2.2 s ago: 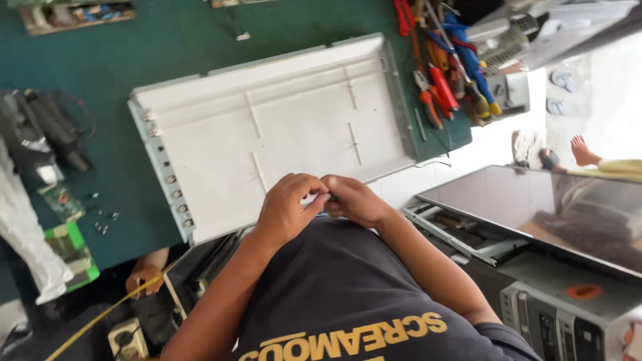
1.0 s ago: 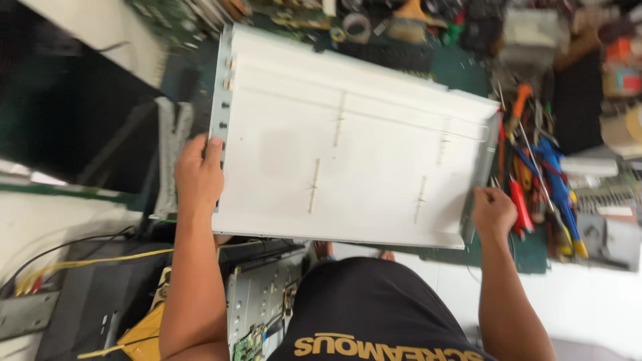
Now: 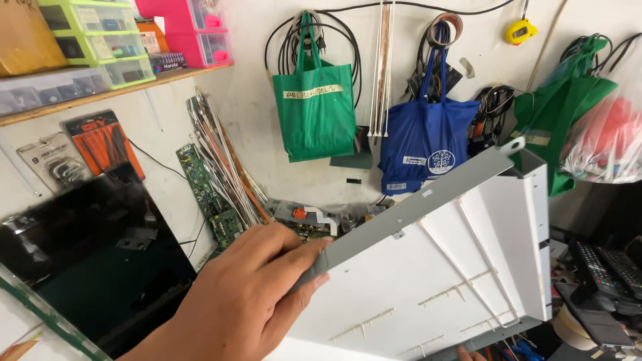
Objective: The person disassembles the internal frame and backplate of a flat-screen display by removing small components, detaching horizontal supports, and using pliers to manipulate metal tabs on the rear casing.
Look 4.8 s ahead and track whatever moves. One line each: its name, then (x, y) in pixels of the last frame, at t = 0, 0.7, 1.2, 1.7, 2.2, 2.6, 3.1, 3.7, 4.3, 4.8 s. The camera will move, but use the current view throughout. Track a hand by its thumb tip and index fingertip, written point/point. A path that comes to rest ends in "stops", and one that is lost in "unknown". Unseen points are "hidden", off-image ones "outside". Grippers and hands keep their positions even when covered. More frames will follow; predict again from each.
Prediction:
white-lined metal display backplate: (421, 281) (350, 282) (347, 283) (347, 284) (345, 287) (347, 285) (343, 284) stops
small black socket clip: hidden hidden hidden (385, 247) (377, 238) (378, 239) (371, 242) (349, 219) (349, 218) (360, 221)
left hand: (320, 284)/(331, 246) (335, 223)/(320, 227) (355, 237)/(337, 226) (359, 203)/(346, 223) (358, 207)/(348, 229) (359, 208)/(352, 227) (352, 204)/(347, 220) stops
right hand: (457, 334)/(454, 352) outside (435, 324)/(422, 316) (382, 260)/(389, 246) (376, 249)/(380, 236) (380, 251)/(380, 236) (365, 258)/(375, 243) (343, 232)/(354, 222) (345, 231)/(353, 221) (357, 232)/(362, 224)

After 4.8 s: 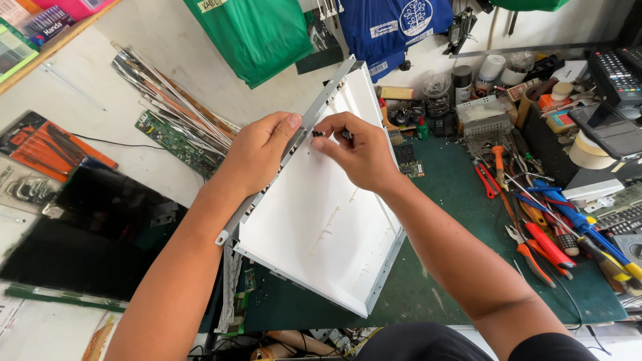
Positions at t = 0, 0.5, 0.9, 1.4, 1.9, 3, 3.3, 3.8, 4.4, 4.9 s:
left hand: (293, 123)/(305, 135) (295, 120)/(308, 134) (296, 121)/(308, 135) (299, 123)/(311, 138) (302, 123)/(313, 137) (302, 123)/(313, 135) (299, 127)/(311, 137) (307, 127)/(294, 157) (315, 130)/(321, 147) (318, 142)/(315, 152)
right hand: (318, 147)/(320, 135) (323, 143)/(321, 131) (317, 147)/(311, 133) (322, 140)/(326, 133) (323, 141)/(328, 133) (323, 144)/(327, 133) (324, 143)/(327, 133) (323, 143)/(329, 139) (322, 140)/(323, 140) (372, 163)/(360, 148)

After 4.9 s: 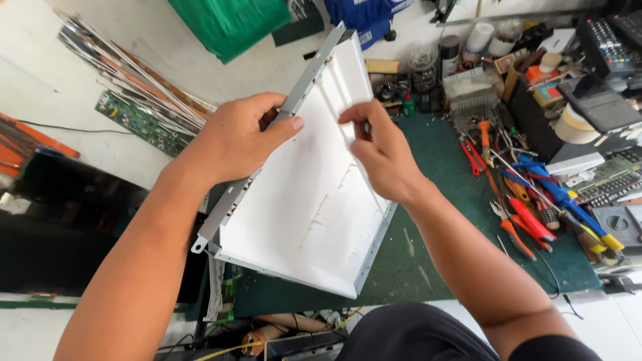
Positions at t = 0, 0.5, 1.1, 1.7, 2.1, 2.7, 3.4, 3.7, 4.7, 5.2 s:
white-lined metal display backplate: (306, 186) (318, 176) (339, 191) (351, 189) (347, 198) (332, 210) (312, 200) (316, 193) (312, 197) (311, 196)
small black socket clip: hidden (393, 158) (397, 149) (397, 154) (386, 138) (364, 111) (359, 102) (357, 102) (354, 105) (353, 107)
left hand: (298, 127)/(295, 137) (263, 126)/(265, 112) (322, 126)/(322, 114) (298, 118)/(292, 109) (315, 126)/(321, 117) (332, 138)/(348, 121) (318, 131)/(341, 115) (318, 129)/(341, 115) (318, 130)/(345, 118) (318, 130)/(340, 123)
right hand: (359, 148)/(346, 131) (382, 176)/(401, 145) (390, 165)/(393, 148) (394, 175)/(398, 150) (389, 158)/(393, 140) (367, 126)/(373, 113) (357, 116)/(363, 107) (353, 115)/(360, 109) (351, 117)/(356, 109) (347, 116)/(359, 111)

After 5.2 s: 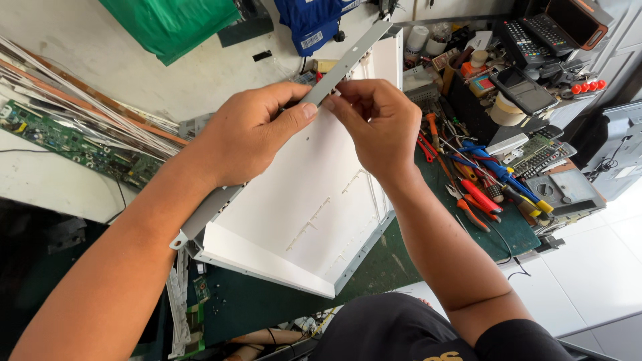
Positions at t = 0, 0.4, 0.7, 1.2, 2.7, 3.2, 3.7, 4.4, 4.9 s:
white-lined metal display backplate: (306, 188) (311, 185) (312, 184) (316, 183) (248, 251) (338, 246) (327, 251) (331, 245) (289, 245)
left hand: (311, 113)/(327, 108) (316, 112)/(327, 91) (316, 114)/(324, 81) (310, 112)/(319, 80) (81, 313)/(94, 334) (242, 275)/(247, 270) (246, 276)/(253, 278) (251, 269)/(252, 264) (184, 246)/(183, 247)
right hand: (330, 103)/(342, 96) (335, 101)/(344, 97) (339, 103)/(341, 101) (357, 119)/(355, 116) (395, 225)/(387, 212) (431, 209)/(434, 208) (420, 228)/(419, 216) (447, 258)/(451, 250) (417, 241)/(415, 241)

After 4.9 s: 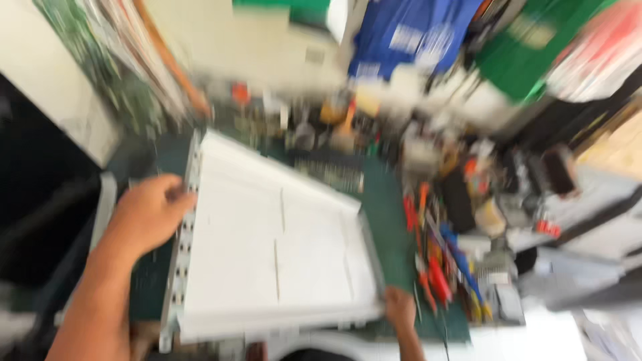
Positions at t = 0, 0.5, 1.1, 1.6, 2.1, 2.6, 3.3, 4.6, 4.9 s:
white-lined metal display backplate: (281, 246) (335, 247) (429, 239) (418, 225) (384, 223) (385, 240) (370, 228) (369, 221) (368, 221)
small black socket clip: hidden hidden (425, 137) (439, 133) (393, 135) (382, 139) (369, 139) (379, 139) (378, 142)
small black socket clip: hidden hidden (422, 121) (428, 116) (387, 115) (378, 119) (362, 119) (371, 119) (369, 121)
left hand: (197, 201)/(187, 199) (296, 143)/(269, 152) (410, 32)/(394, 48) (389, 94)/(383, 80) (359, 93)/(361, 79) (359, 112)/(357, 102) (357, 108)/(352, 101) (364, 108)/(359, 105) (360, 108)/(359, 104)
right hand: (386, 293)/(383, 291) (371, 280)/(365, 277) (443, 269)/(475, 241) (501, 260)/(528, 249) (431, 281)/(501, 258) (414, 321)/(458, 261) (375, 102)/(367, 100) (344, 48)/(336, 63) (341, 49)/(332, 61)

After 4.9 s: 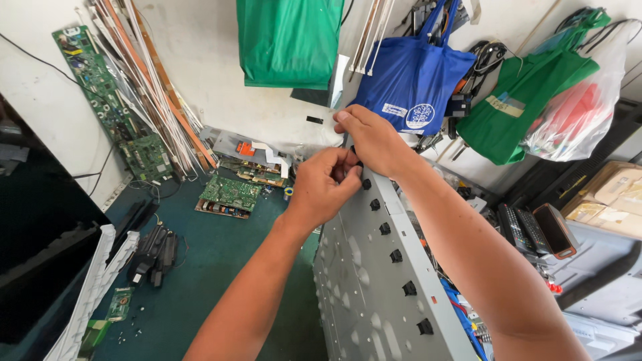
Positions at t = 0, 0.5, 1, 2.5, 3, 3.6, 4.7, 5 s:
white-lined metal display backplate: (366, 286) (367, 290) (369, 291) (340, 284) (355, 277) (381, 280) (363, 274) (363, 276)
small black socket clip: (375, 205) (375, 207) (378, 206) hidden hidden (412, 206) (405, 209) (406, 208)
small black socket clip: (366, 185) (366, 186) (370, 186) hidden hidden (406, 186) (398, 187) (400, 186)
left hand: (358, 172)/(356, 169) (359, 172)/(356, 169) (363, 174)/(360, 168) (338, 168)/(337, 160) (368, 171)/(366, 159) (398, 176)/(395, 166) (388, 172)/(385, 168) (387, 171)/(385, 167)
right hand: (340, 120)/(332, 129) (342, 120)/(335, 129) (345, 120)/(335, 123) (340, 121)/(333, 125) (364, 129)/(368, 117) (404, 142)/(402, 122) (396, 146)/(397, 117) (397, 146)/(399, 117)

